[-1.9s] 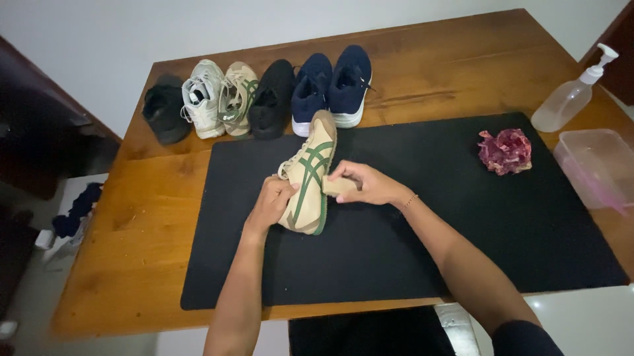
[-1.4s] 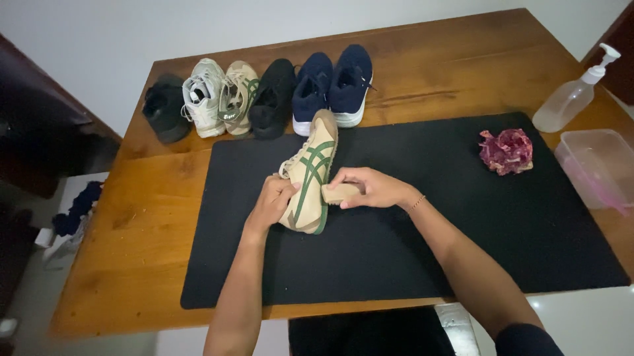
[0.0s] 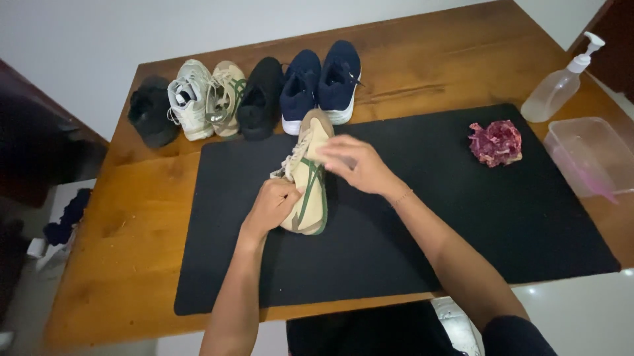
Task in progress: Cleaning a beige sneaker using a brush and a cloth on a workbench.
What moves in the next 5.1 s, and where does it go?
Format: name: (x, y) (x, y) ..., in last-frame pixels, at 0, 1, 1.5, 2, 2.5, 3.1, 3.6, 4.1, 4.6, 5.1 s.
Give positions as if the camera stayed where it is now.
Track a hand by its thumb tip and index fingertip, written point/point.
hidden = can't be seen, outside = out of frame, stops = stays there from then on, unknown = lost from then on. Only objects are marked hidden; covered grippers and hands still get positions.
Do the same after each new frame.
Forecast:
wooden shoe brush: (329, 154) (325, 163) (327, 159) (327, 165) (499, 177) (524, 195) stops
crumpled pink cloth: (495, 143) (495, 143) (495, 143) (495, 143) (495, 143) (485, 139) (335, 127) (304, 219) (302, 205) (298, 184)
left hand: (303, 188)/(289, 206) (301, 187)/(289, 209) (299, 187)/(291, 207) (292, 189)/(282, 206) (293, 191)/(276, 205) (294, 191)/(285, 209) (292, 184)/(286, 208) (286, 182)/(283, 207) (288, 185)/(284, 208) (291, 186)/(284, 207)
right hand: (324, 166)/(316, 152) (326, 176)/(315, 162) (325, 175)/(317, 153) (320, 183)/(312, 163) (489, 193)/(479, 159) (474, 148)/(483, 125) (332, 133)/(327, 121) (297, 234)/(292, 222) (297, 219)/(292, 207) (294, 192)/(289, 183)

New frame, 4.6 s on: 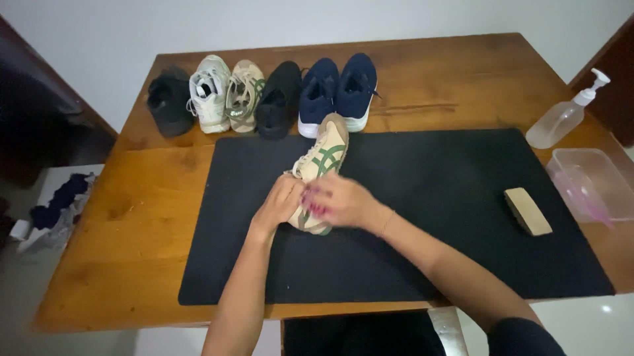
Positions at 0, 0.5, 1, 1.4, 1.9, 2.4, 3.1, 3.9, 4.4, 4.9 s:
crumpled pink cloth: (316, 201) (314, 179) (323, 153) (326, 198) (328, 180) (350, 237) (332, 184) (315, 216) (321, 225) (496, 150)
right hand: (311, 214)/(307, 202) (310, 187)/(306, 178) (323, 158)/(316, 152) (316, 208)/(315, 201) (325, 189)/(319, 177) (349, 238)/(329, 237) (326, 193)/(335, 174) (317, 219)/(313, 216) (317, 229)/(316, 219) (504, 144)/(504, 139)

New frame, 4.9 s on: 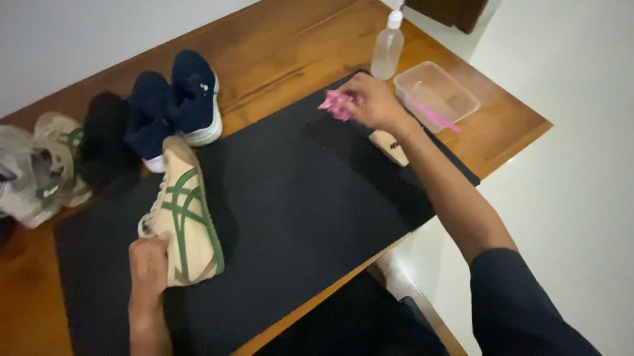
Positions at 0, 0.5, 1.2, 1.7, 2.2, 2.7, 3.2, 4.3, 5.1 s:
beige sneaker with green stripes: (184, 215) (176, 220) (179, 221) (182, 219) (189, 214) (178, 214) (168, 211) (178, 212) (172, 216)
wooden shoe brush: (390, 147) (390, 144) (431, 86) (424, 87) (426, 70) (223, 289) (181, 272) (207, 228) (232, 185)
crumpled pink cloth: (339, 104) (367, 108) stops
left hand: (165, 236)/(156, 260) (158, 242)/(151, 268) (164, 243)/(159, 261) (161, 241)/(156, 264) (175, 239)/(178, 250) (175, 229)/(175, 254) (174, 229)/(177, 258) (187, 247)/(177, 271) (150, 239)/(151, 214)
right hand: (337, 99)/(337, 93) (377, 146)/(386, 118) (422, 94)/(429, 82) (418, 95)/(420, 89) (420, 79)/(416, 55) (237, 302)/(217, 300) (194, 290)/(178, 280) (214, 244)/(199, 227) (245, 200)/(228, 165)

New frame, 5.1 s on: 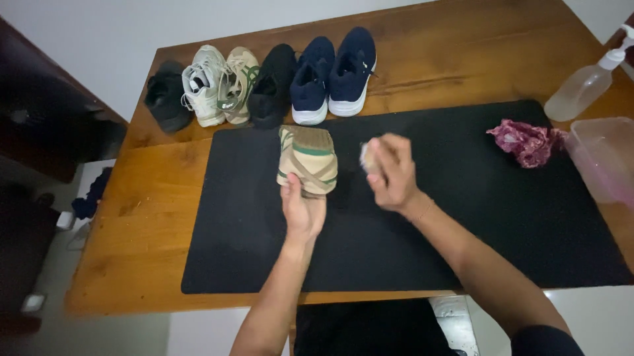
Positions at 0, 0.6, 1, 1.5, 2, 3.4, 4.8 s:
beige sneaker with green stripes: (308, 161) (316, 154) (318, 159) (326, 156) (324, 157) (323, 182) (315, 180)
wooden shoe brush: (371, 158) (343, 176) (359, 157) (350, 185) (344, 208) (326, 188) (334, 180)
left hand: (287, 171)/(294, 153) (313, 171)/(327, 167) (311, 173)/(324, 158) (331, 185)/(342, 190) (322, 174)/(334, 176) (297, 192)/(295, 206) (299, 185)/(304, 192)
right hand: (373, 176)/(374, 140) (348, 197)/(340, 182) (356, 172)/(352, 159) (347, 201)/(337, 194) (344, 218)/(336, 214) (324, 204)/(322, 190) (329, 195)/(325, 181)

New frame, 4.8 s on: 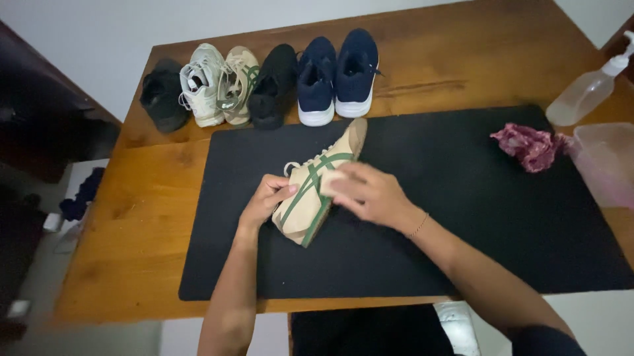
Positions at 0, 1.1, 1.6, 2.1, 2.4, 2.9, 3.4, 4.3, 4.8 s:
wooden shoe brush: (338, 184) (336, 189) (341, 183) (332, 199) (344, 176) (352, 164) (352, 173) (630, 144) (622, 151)
left hand: (300, 189)/(306, 196) (292, 182)/(294, 188) (297, 179)/(303, 184) (297, 182)/(303, 182) (295, 181)/(301, 182) (299, 184)/(304, 187) (300, 185)/(303, 190) (294, 183)/(298, 200) (307, 182)/(315, 181)
right hand: (333, 200)/(329, 185) (336, 205)/(329, 193) (339, 199)/(330, 184) (332, 213)/(320, 201) (342, 194)/(332, 177) (350, 181)/(342, 166) (351, 189)/(339, 173) (609, 153)/(626, 141) (596, 151)/(603, 144)

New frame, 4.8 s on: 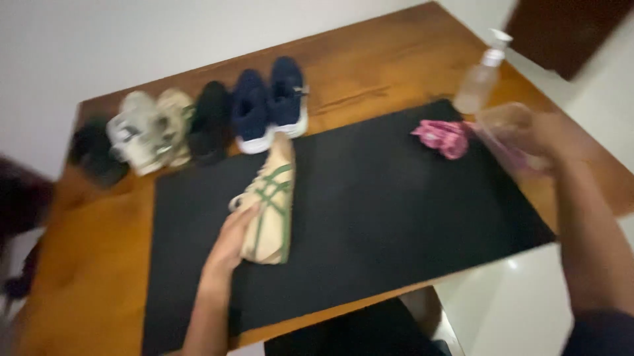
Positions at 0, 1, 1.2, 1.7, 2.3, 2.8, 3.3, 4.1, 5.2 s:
beige sneaker with green stripes: (268, 202) (269, 188) (269, 189) (274, 187) (277, 187) (282, 187) (282, 186) (273, 187) (274, 186)
wooden shoe brush: (519, 127) (285, 189) (285, 184) (280, 205) (300, 167) (297, 180) (288, 195) (292, 179) (302, 170)
left hand: (258, 208)/(267, 205) (264, 195)/(281, 200) (262, 195)/(279, 199) (263, 198)/(278, 215) (268, 200)/(271, 225) (272, 203)/(271, 223) (273, 212)/(273, 226) (263, 214)/(277, 206) (262, 215)/(276, 205)
right hand: (500, 130)/(505, 123) (284, 208)/(278, 194) (285, 200)/(278, 184) (275, 222)/(268, 205) (297, 182)/(293, 167) (296, 194)/(289, 180) (288, 211)/(276, 194) (289, 198)/(280, 170) (297, 187)/(292, 157)

